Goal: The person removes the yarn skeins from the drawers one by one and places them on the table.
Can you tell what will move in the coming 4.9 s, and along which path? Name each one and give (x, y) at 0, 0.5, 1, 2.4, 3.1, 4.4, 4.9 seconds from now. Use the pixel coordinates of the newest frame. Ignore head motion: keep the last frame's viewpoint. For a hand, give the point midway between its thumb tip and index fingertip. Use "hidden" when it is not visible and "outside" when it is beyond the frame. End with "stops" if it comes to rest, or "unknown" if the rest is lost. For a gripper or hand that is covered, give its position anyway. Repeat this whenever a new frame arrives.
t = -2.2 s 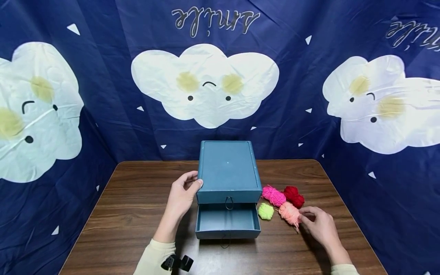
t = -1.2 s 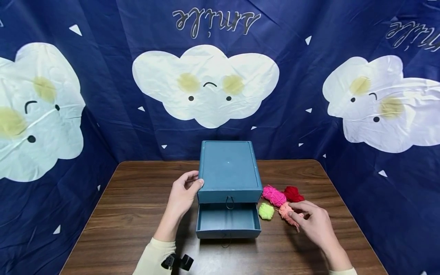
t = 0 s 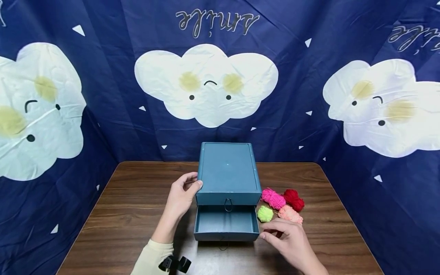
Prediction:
blue middle drawer: (226, 227) (226, 227) (226, 227) (226, 227) (226, 226) (227, 217) (225, 212)
right hand: (255, 234) (248, 241) (240, 245) (223, 251) (219, 251) (220, 232) (220, 223)

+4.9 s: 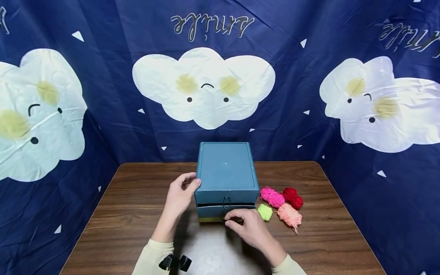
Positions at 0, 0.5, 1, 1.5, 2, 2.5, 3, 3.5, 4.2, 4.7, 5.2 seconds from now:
yellow drawer: (217, 219) (217, 219) (217, 219) (217, 219) (217, 219) (217, 219) (222, 220) (224, 223) (225, 230) stops
right hand: (219, 223) (217, 218) (223, 219) (225, 226) (221, 227) (220, 229) (221, 228) (220, 234) (221, 247) (220, 256) (222, 255)

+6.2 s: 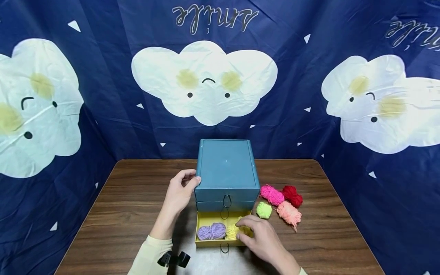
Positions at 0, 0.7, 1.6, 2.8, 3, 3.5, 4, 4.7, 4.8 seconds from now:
yellow yarn skein: (236, 229) (231, 222) (233, 229) (242, 221) (249, 216) (260, 215) (271, 225) stops
right hand: (231, 233) (225, 228) (226, 230) (239, 217) (246, 214) (256, 213) (265, 220) stops

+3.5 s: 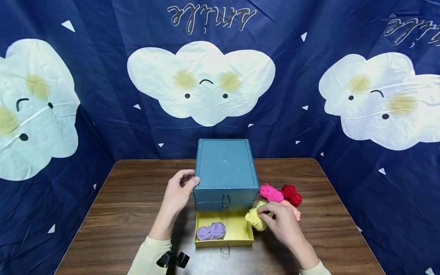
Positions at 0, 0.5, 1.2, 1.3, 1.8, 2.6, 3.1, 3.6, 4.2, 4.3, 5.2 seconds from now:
yellow yarn skein: (256, 219) (267, 228) (270, 227) (270, 227) (270, 227) (275, 227) (279, 227) stops
right hand: (254, 216) (263, 223) (265, 223) (265, 222) (264, 219) (246, 223) (233, 231) (223, 235) (217, 237) (217, 237) (225, 233)

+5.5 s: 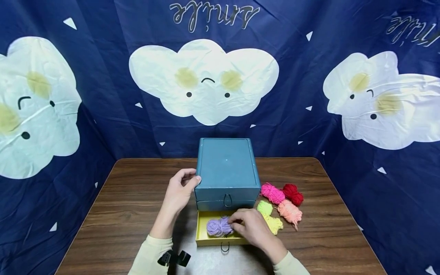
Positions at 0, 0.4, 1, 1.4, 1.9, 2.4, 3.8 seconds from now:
lavender yarn skein: (220, 227) (227, 225) (241, 225) (253, 223) (270, 223) (286, 220) (300, 229)
right hand: (224, 226) (231, 224) (247, 225) (260, 224) (279, 225) (295, 224) (307, 234)

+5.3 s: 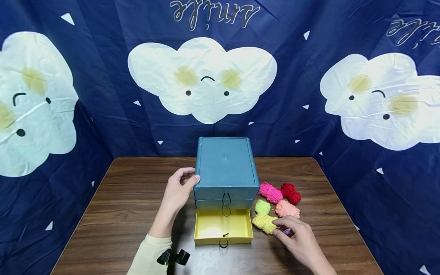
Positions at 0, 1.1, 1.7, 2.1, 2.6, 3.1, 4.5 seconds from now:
right hand: (268, 230) (242, 243) (230, 244) (223, 249) (217, 255) (215, 258) (214, 243)

